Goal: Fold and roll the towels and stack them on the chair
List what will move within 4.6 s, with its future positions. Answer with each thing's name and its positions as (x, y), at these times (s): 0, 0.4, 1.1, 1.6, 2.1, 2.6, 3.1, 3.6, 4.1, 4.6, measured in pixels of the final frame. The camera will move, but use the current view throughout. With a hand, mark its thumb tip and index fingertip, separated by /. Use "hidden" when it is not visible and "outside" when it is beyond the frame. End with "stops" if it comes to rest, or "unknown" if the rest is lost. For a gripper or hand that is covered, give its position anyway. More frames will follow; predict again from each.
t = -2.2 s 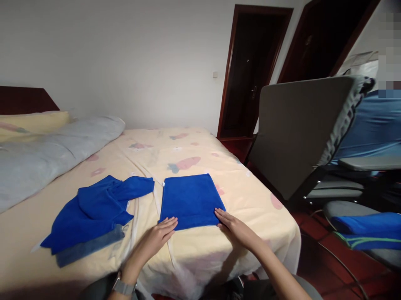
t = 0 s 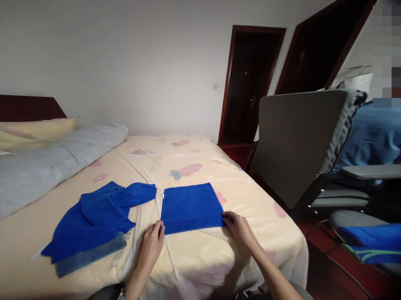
left hand: (162, 227)/(165, 227) (161, 227)/(164, 228) (187, 229)/(194, 216) (184, 229)/(189, 215) (180, 229)/(189, 220) (162, 232)/(171, 223) (167, 211)/(162, 201) (159, 212)/(160, 210) (187, 222)/(194, 212) (175, 224)/(177, 210)
right hand: (224, 216)/(220, 213) (227, 216)/(220, 213) (207, 223)/(202, 211) (214, 222)/(209, 210) (213, 226)/(204, 215) (222, 226)/(212, 213) (217, 201)/(216, 197) (222, 201)/(219, 203) (205, 212)/(200, 205) (217, 216)/(214, 203)

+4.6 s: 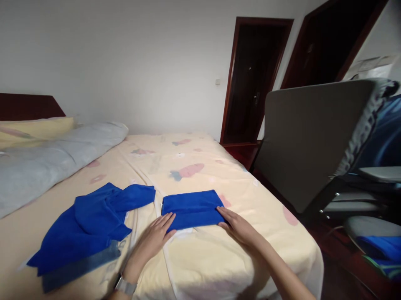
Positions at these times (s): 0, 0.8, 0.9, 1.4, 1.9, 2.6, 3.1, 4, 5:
left hand: (175, 231)/(176, 215) (182, 215)/(179, 202) (180, 216)/(175, 202) (179, 204)/(177, 195) (184, 232)/(191, 218) (164, 207)/(164, 200) unknown
right hand: (220, 223)/(217, 208) (206, 207)/(205, 200) (213, 204)/(213, 197) (200, 199)/(200, 193) (210, 228)/(204, 214) (217, 198)/(217, 195) (220, 200)/(221, 193) (207, 229)/(201, 213) (218, 196)/(217, 191)

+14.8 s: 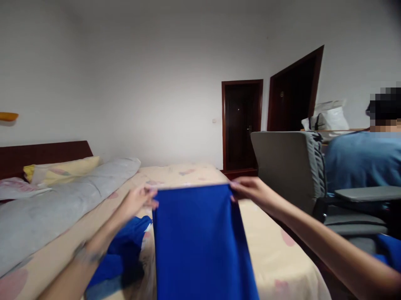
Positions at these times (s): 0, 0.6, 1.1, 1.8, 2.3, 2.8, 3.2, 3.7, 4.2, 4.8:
blue towel: (199, 243) (192, 175) (198, 206) (204, 241) (202, 230) (205, 217) (212, 248) (200, 232) (203, 248) (203, 244)
left hand: (159, 189)/(153, 191) (162, 185)/(160, 181) unknown
right hand: (227, 180)/(229, 187) (228, 178)/(224, 180) unknown

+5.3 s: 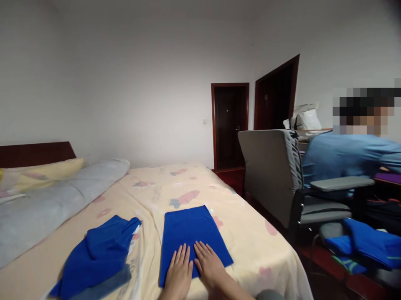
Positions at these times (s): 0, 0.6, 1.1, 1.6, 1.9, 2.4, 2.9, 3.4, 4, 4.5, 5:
left hand: (190, 262)/(192, 247) (184, 269)/(186, 261) (177, 276)/(188, 270) (173, 256)/(171, 260) (172, 256)/(170, 260) (166, 263)/(167, 262) (188, 273)/(195, 263) (174, 274)/(181, 259) (176, 270)/(181, 260) (178, 270)/(186, 258) (169, 271)/(173, 266)
right hand: (196, 261)/(191, 247) (208, 257)/(207, 256) (214, 267)/(210, 267) (217, 243)/(220, 247) (217, 244)/(220, 249) (220, 249)/(223, 250) (200, 265)/(194, 254) (221, 264)/(208, 253) (223, 258)/(209, 248) (212, 261)/(200, 254) (224, 258)/(213, 248)

